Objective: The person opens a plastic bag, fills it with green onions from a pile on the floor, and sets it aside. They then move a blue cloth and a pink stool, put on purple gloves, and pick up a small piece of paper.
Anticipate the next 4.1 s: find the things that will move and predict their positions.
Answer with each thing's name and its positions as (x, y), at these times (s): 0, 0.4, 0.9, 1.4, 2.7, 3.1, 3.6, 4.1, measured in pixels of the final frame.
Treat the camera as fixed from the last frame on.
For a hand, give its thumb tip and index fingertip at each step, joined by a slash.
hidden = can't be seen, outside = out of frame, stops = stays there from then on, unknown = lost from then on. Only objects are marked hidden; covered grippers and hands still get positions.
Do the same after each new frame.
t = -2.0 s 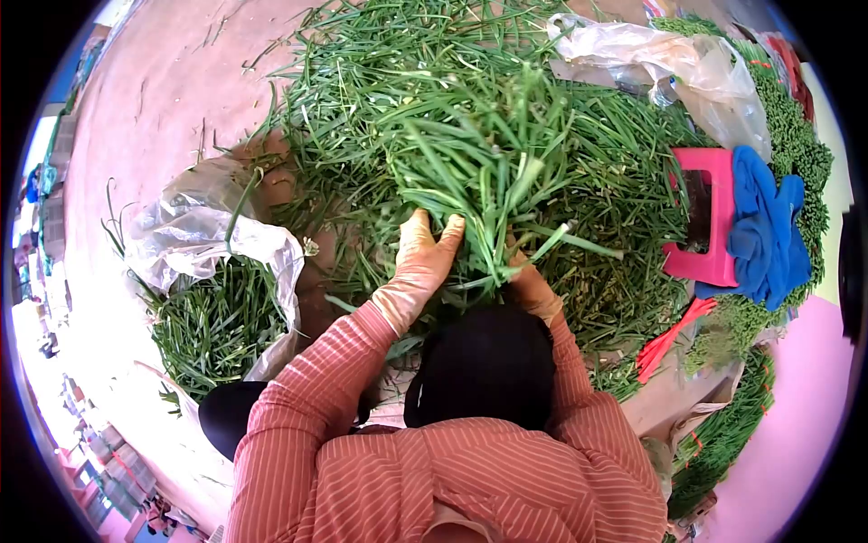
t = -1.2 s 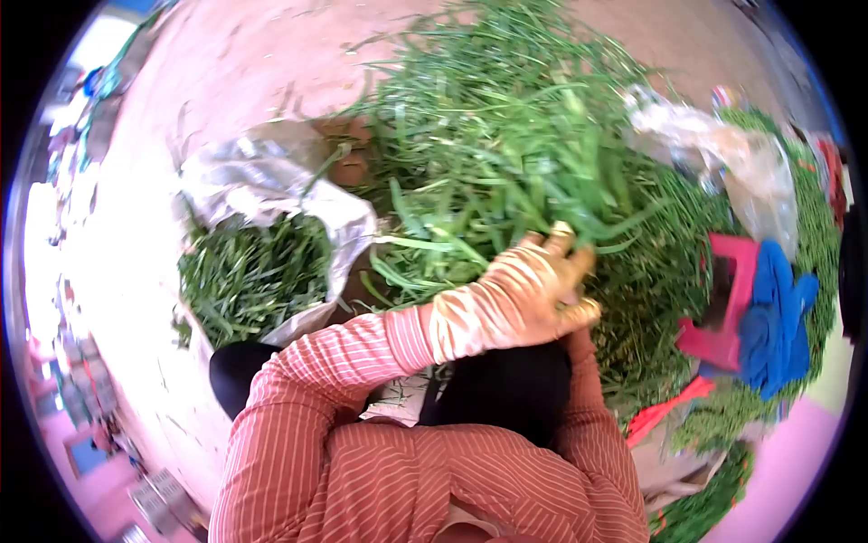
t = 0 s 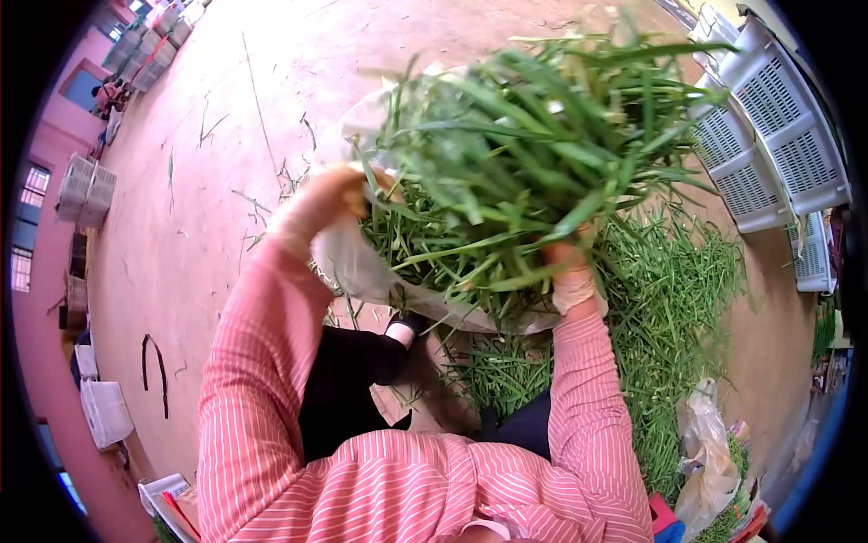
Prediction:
bunch of loose green onion leaves: (536, 149) (388, 247) (428, 167) (457, 193) hidden hidden hidden hidden
clear plastic bag with green onion leaves: (427, 238) (466, 169) (449, 191) (444, 210) (459, 124) (509, 142) outside outside
left hand: (371, 182)/(382, 180) (252, 137)/(279, 115) (292, 144)/(318, 129) (379, 138)/(389, 126) (279, 22)/(295, 43) outside unknown
right hand: (537, 231)/(532, 218) (423, 252)/(407, 231) (445, 129)/(453, 131) (541, 242)/(553, 215) (683, 93)/(664, 106) (741, 206)/(728, 209) unknown

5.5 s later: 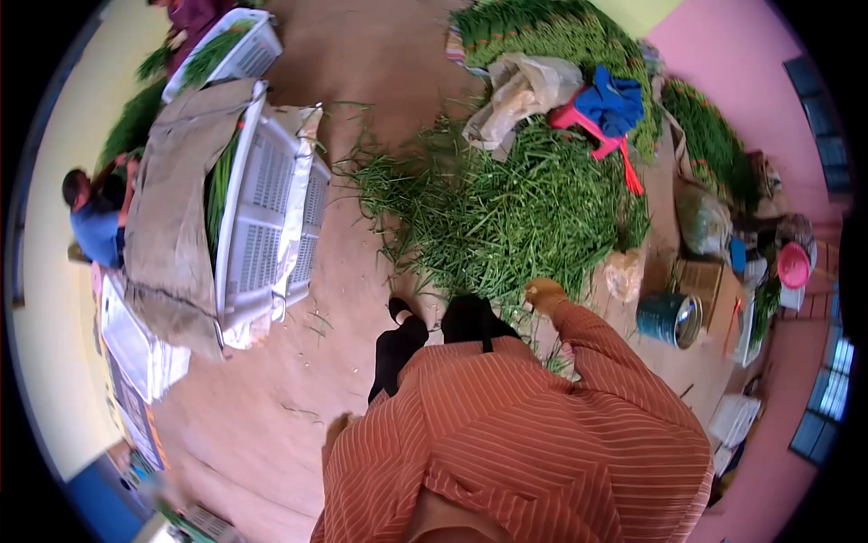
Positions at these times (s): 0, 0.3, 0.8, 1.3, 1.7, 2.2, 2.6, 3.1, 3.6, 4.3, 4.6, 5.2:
empty translucent plastic bag: (519, 95) (519, 95) (519, 95) (532, 89) (527, 105) (530, 73) (525, 43) (536, 31) (527, 53) (443, 51) (414, 39) (394, 51)
left hand: (350, 413)/(352, 409) (295, 259)/(302, 263) (381, 85)/(380, 98) (448, 23)/(444, 33) (481, 23)/(475, 29) (536, 23)/(548, 28) outside outside (542, 12)/(568, 18) outside outside (412, 8)/(400, 8)
right hand: (525, 294)/(530, 292) (530, 304)/(532, 306) (542, 148)/(543, 153) (547, 65)/(550, 65) (536, 79)/(539, 81) (539, 22)/(542, 25) (520, 69)/(550, 97) (508, 84)/(514, 93) (546, 28)/(551, 31) (493, 27)/(494, 31) (527, 60)/(530, 66) (523, 86)/(536, 92)

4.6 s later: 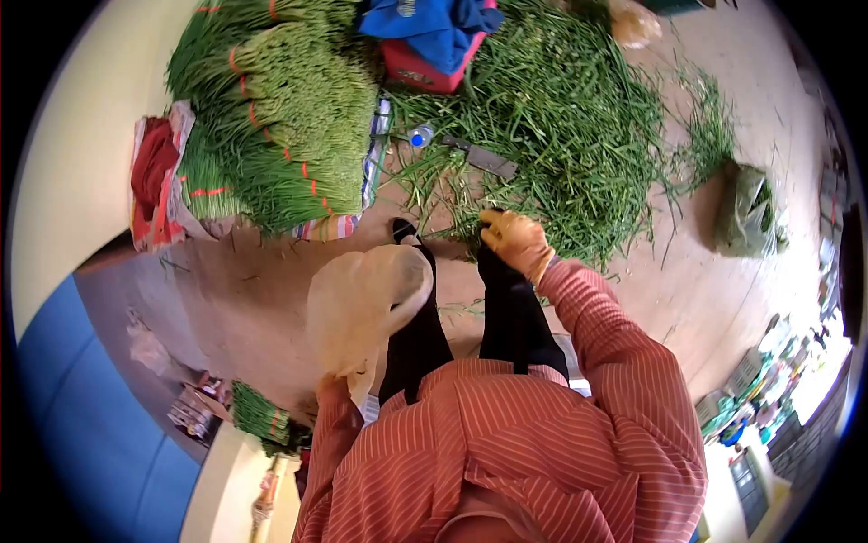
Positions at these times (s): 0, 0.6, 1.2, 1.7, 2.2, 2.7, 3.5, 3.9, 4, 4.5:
empty translucent plastic bag: (366, 305) (376, 315) (369, 346) (331, 355) (342, 354) (332, 350) (270, 347) (254, 336) (266, 333) (439, 327)
small water bottle with blue cap: (422, 136) (408, 134) (378, 188) (264, 264) (227, 244) (231, 235) stops
left hand: (341, 370)/(343, 379) (364, 357)/(366, 367) (400, 378)/(404, 389) (345, 391)/(356, 400) (344, 385)/(357, 396) (329, 381)/(343, 393) (267, 389)/(269, 387) (256, 370)/(257, 367) (260, 367)/(258, 362) (238, 339)/(246, 335)
right hand: (484, 233)/(485, 219) (413, 151)/(414, 127) (387, 193)/(377, 168) (268, 266)/(256, 249) (227, 244)/(224, 234) (229, 236)/(220, 222) (226, 366)/(216, 353) (258, 386)/(249, 367) (284, 379)/(278, 366) (576, 360)/(571, 348)

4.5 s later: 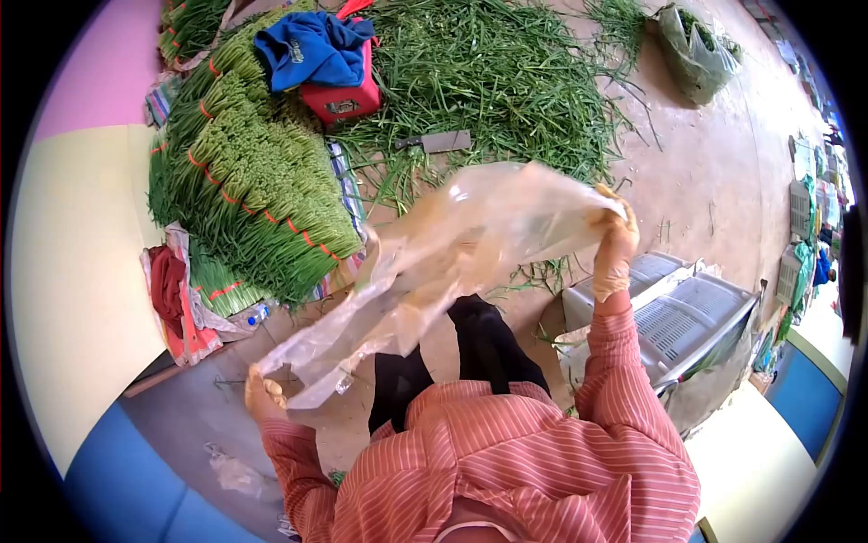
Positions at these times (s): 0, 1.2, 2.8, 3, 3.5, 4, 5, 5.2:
empty translucent plastic bag: (434, 258) (344, 210) (331, 205) (346, 199) (371, 203) (342, 204) (400, 142) (459, 119)
blue cloth: (312, 50) (321, 50) (156, 192) stops
pink plastic stool: (342, 92) (342, 92) (274, 80) (318, 66) (327, 59) (336, 38) (630, 258) (638, 271)
left hand: (264, 371)/(272, 367) (355, 305)/(365, 302) (348, 304)/(359, 306) (350, 294)/(362, 296) (360, 287)/(373, 293) (322, 299)/(331, 299) (467, 148)/(464, 144) (528, 129)/(520, 124)
right hand: (591, 211)/(579, 207) (308, 67)/(326, 27) (247, 52)/(252, 45) (354, 54)/(360, 51) (317, 79)/(333, 54) (351, 55)/(376, 20) (603, 271)/(643, 260) (611, 280)/(650, 270)

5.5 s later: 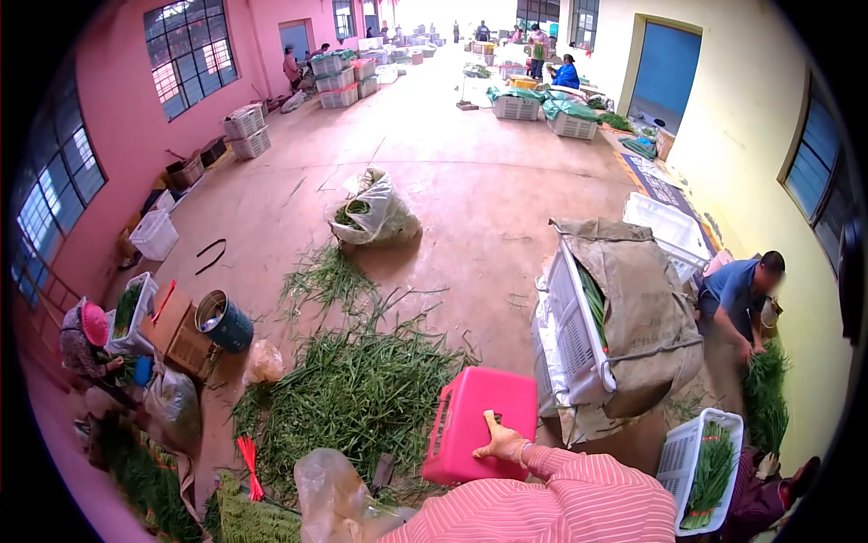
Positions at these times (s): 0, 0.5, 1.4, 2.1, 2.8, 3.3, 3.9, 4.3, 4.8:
empty translucent plastic bag: (336, 500) (310, 507) (294, 512) (308, 528) (288, 468) (277, 411) (274, 360) (248, 345) (238, 347)
pink plastic stool: (480, 426) (486, 433) (507, 440) (497, 416) (482, 329) (451, 266) (360, 223) (299, 200) (249, 215)
left hand: (346, 475)/(347, 471) (276, 503)/(278, 499) (233, 534)/(237, 531) outside (245, 487)/(256, 484) (256, 448)/(264, 443) (253, 379)/(260, 378) (229, 359)/(235, 360) (235, 357)/(242, 358)
right hand: (474, 456)/(490, 411) (477, 456)/(500, 416) (510, 446)/(515, 449) (510, 416)/(520, 416) (496, 334)/(501, 339) (465, 266)/(468, 271) (375, 220)/(380, 222) (311, 197)/(315, 199) (254, 210)/(258, 210)

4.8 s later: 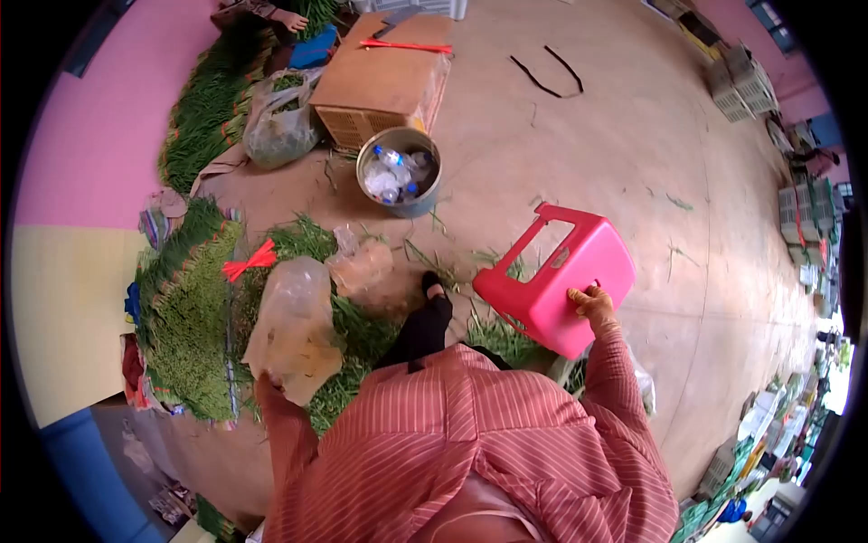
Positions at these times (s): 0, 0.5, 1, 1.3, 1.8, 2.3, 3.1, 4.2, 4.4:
empty translucent plastic bag: (294, 330) (301, 318) (336, 306) (338, 292) (336, 240) (395, 201) (317, 219) hidden hidden
pink plastic stool: (557, 278) (539, 167) (508, 170) (489, 163) (489, 163) hidden hidden hidden hidden
left hand: (261, 365)/(268, 369) (269, 375)/(273, 380) (328, 380)/(330, 379) (342, 361)/(321, 372) (379, 249)/(382, 238) (421, 269)/(407, 279) (596, 378)/(585, 370) (656, 381)/(616, 396) (680, 341)/(651, 357)
right hand: (570, 289)/(573, 293) (540, 181)/(548, 184) (511, 182)/(517, 179) (482, 192)/(477, 178) (397, 269)/(373, 273) (380, 157)/(376, 170) (266, 219)/(257, 223) (656, 361)/(660, 395) (550, 348)/(549, 364)

